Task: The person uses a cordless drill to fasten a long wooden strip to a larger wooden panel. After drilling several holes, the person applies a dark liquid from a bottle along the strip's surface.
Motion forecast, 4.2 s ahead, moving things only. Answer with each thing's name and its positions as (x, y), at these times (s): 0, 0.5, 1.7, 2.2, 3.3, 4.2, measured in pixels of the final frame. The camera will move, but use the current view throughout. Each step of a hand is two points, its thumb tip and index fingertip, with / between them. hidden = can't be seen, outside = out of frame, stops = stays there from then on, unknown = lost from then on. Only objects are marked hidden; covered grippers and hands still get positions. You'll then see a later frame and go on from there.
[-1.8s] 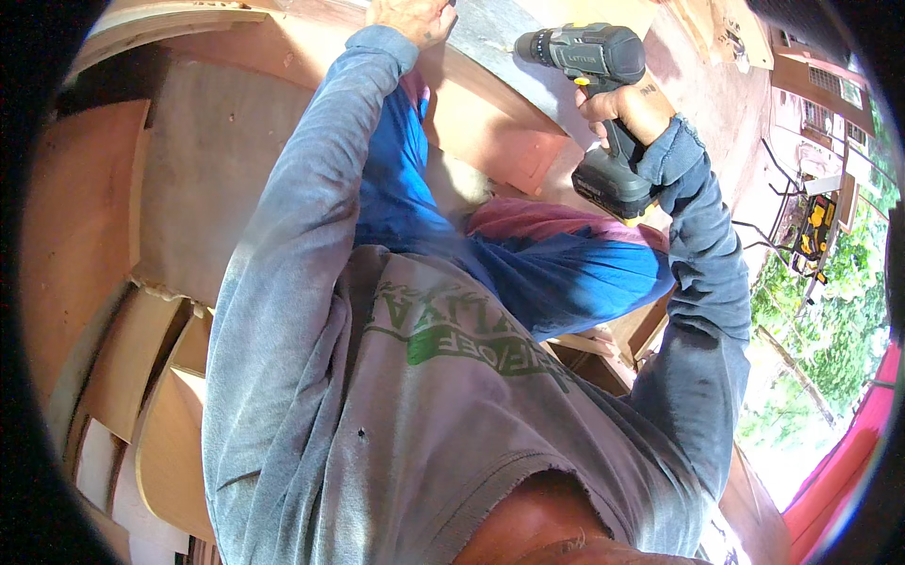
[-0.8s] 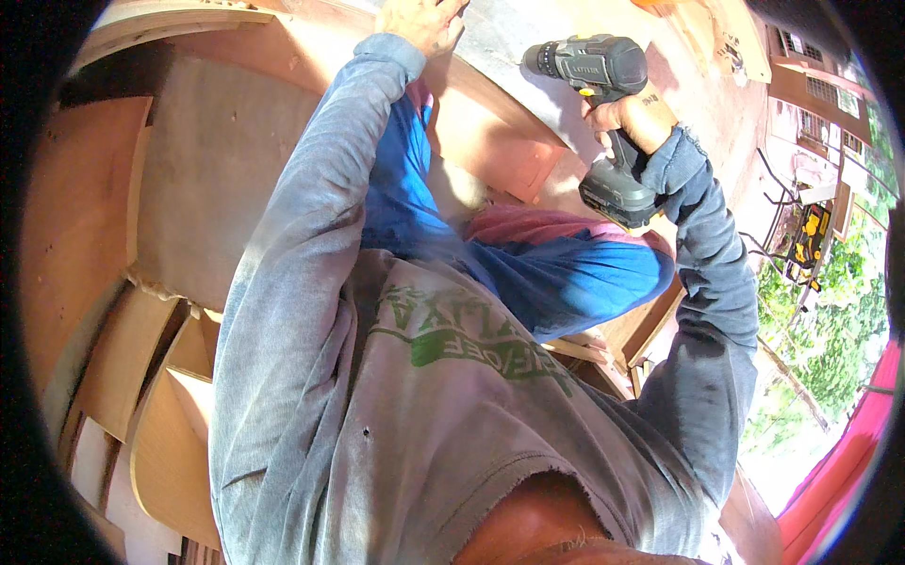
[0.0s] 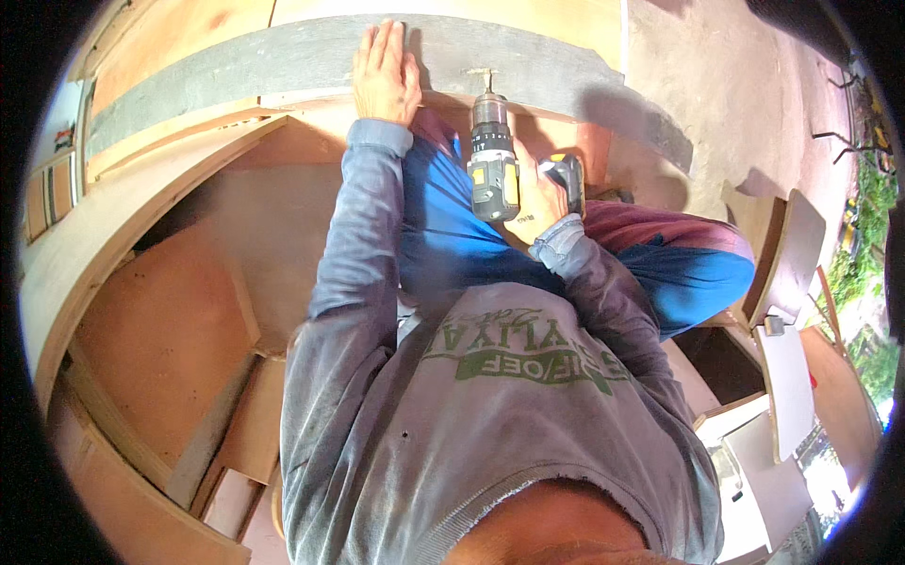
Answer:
black and yellow cordless drill: (498, 167) (495, 151) (475, 167) (492, 168) (446, 196) (457, 169)
left hand: (413, 59)/(409, 33) (503, 154)/(472, 138) (410, 96)/(406, 77) (382, 95)/(381, 76) (456, 213)/(451, 190) (379, 43)/(353, 18)
right hand: (496, 199)/(516, 135) (499, 188)/(513, 127) (498, 202)/(493, 140) (489, 214)/(516, 135) (478, 219)/(470, 177) (489, 193)/(491, 172)

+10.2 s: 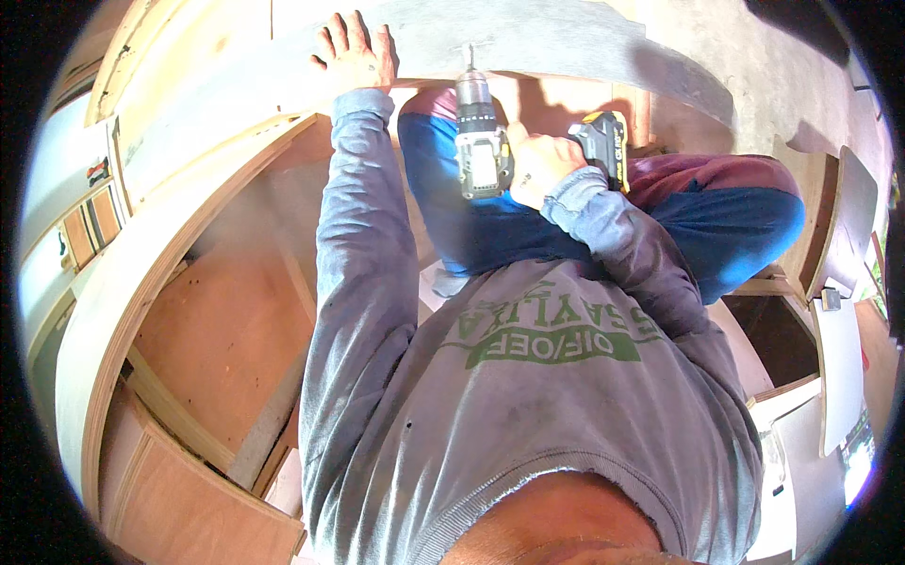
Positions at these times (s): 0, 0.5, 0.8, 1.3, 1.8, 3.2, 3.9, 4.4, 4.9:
black and yellow cordless drill: (485, 144) (499, 138) (499, 138) (496, 140) (505, 143) (482, 157) (481, 159) (525, 136) (493, 149)
long gray laminate strip: (424, 37) (424, 37) (424, 37) (424, 37) (424, 37) (424, 37) (424, 37) (424, 37) (465, 27)
right hand: (520, 163)/(521, 143) (533, 161)/(534, 139) (533, 161)/(534, 142) (530, 161)/(531, 141) (540, 166)/(540, 145) (520, 175)/(518, 153) (520, 182)/(518, 156) (553, 168)/(557, 143) (522, 179)/(531, 145)

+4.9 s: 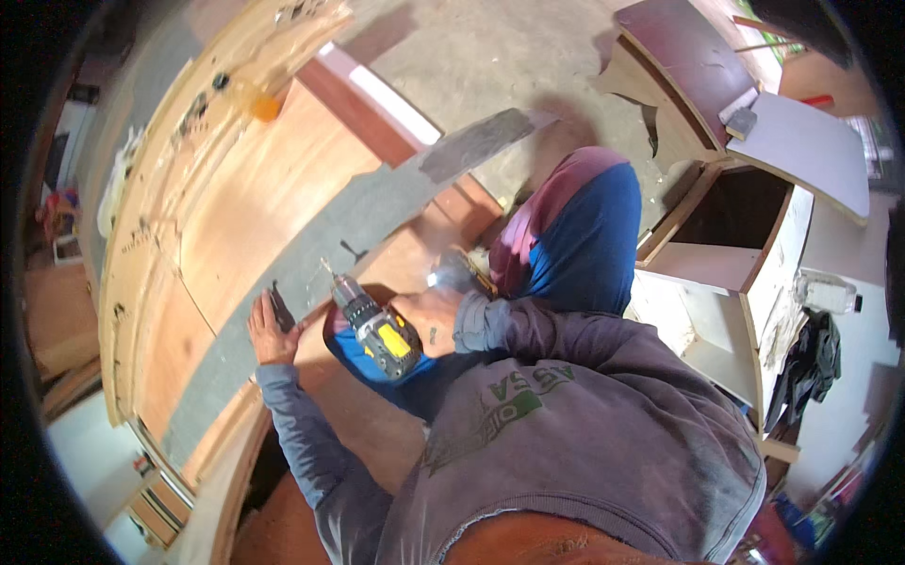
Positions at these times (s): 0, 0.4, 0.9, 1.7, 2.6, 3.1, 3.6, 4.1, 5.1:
black and yellow cordless drill: (382, 333) (383, 309) (404, 206) (476, 205) (494, 196) (457, 223) (446, 231) (442, 229) (395, 261)
long gray laminate strip: (308, 268) (242, 192) hidden (498, 40) (394, 163) (408, 151) (349, 208) (379, 193) (435, 152)
left hand: (303, 324)/(262, 291) (221, 264)/(179, 226) unknown
right hand: (416, 335)/(402, 310) (410, 328)/(390, 288) (419, 247)/(418, 203) (449, 238)/(457, 211) (467, 239)/(471, 206) (451, 268)/(450, 227) (448, 270)/(440, 238) (445, 273)/(435, 242) (400, 298)/(401, 247)

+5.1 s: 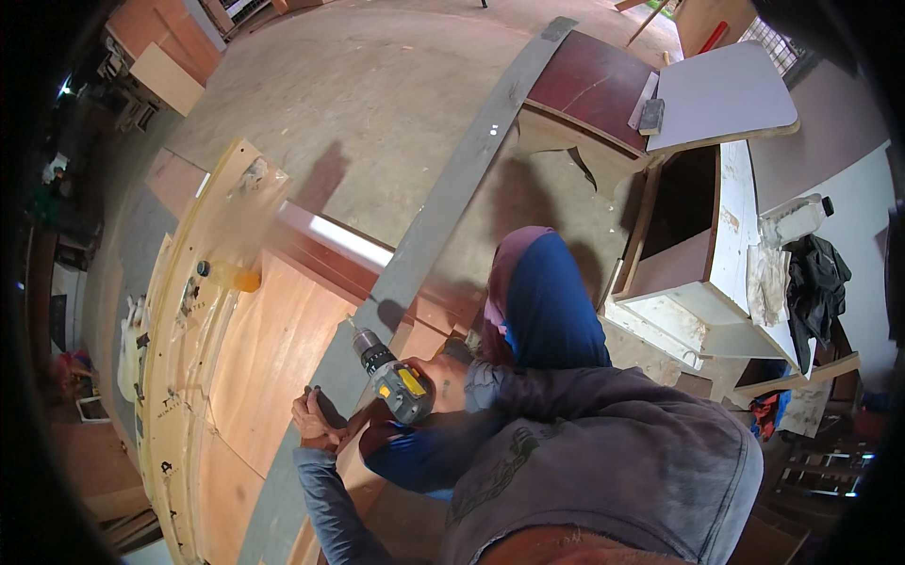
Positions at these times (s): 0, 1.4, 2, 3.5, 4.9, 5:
black and yellow cordless drill: (396, 381) (415, 364) (408, 369) (417, 402) (418, 414) (422, 420)
long gray laminate strip: (403, 275) (309, 406) (316, 397) (352, 403) stops
left hand: (348, 429)/(312, 388) (350, 390)/(316, 384) (320, 425)/(284, 431) (331, 412)/(306, 414) stops
right hand: (410, 409)/(397, 368) (420, 389)/(409, 369) (421, 393)/(407, 373) (443, 392)/(432, 379) (445, 406)/(432, 393) (446, 409)/(433, 397)

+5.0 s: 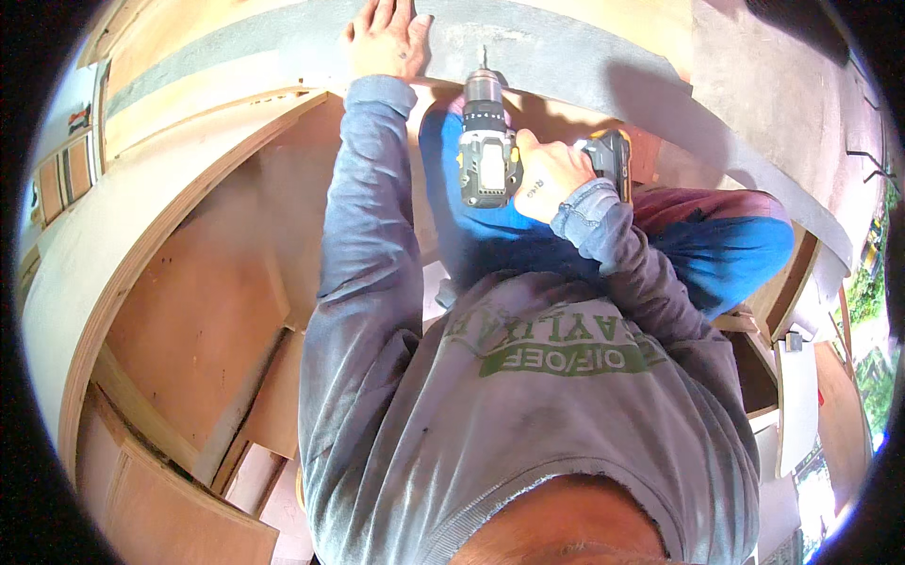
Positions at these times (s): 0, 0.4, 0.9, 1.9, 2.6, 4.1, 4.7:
black and yellow cordless drill: (489, 148) (483, 156) (465, 162) (496, 203) (488, 142) (463, 128) (446, 112)
long gray laminate strip: (554, 56) (554, 56) (554, 56) (606, 43) (583, 21) (502, 21) (502, 21)
left hand: (415, 22)/outside (405, 18)/outside (404, 19)/outside (400, 18)/(360, 2) (372, 3)/outside (388, 34)/(392, 16) (393, 33)/(394, 15)
right hand: (524, 178)/(527, 152) (521, 181)/(522, 159) (503, 188)/(506, 166) (513, 242)/(520, 172) (535, 184)/(531, 131) (498, 162)/(494, 128) (483, 143)/(485, 115)

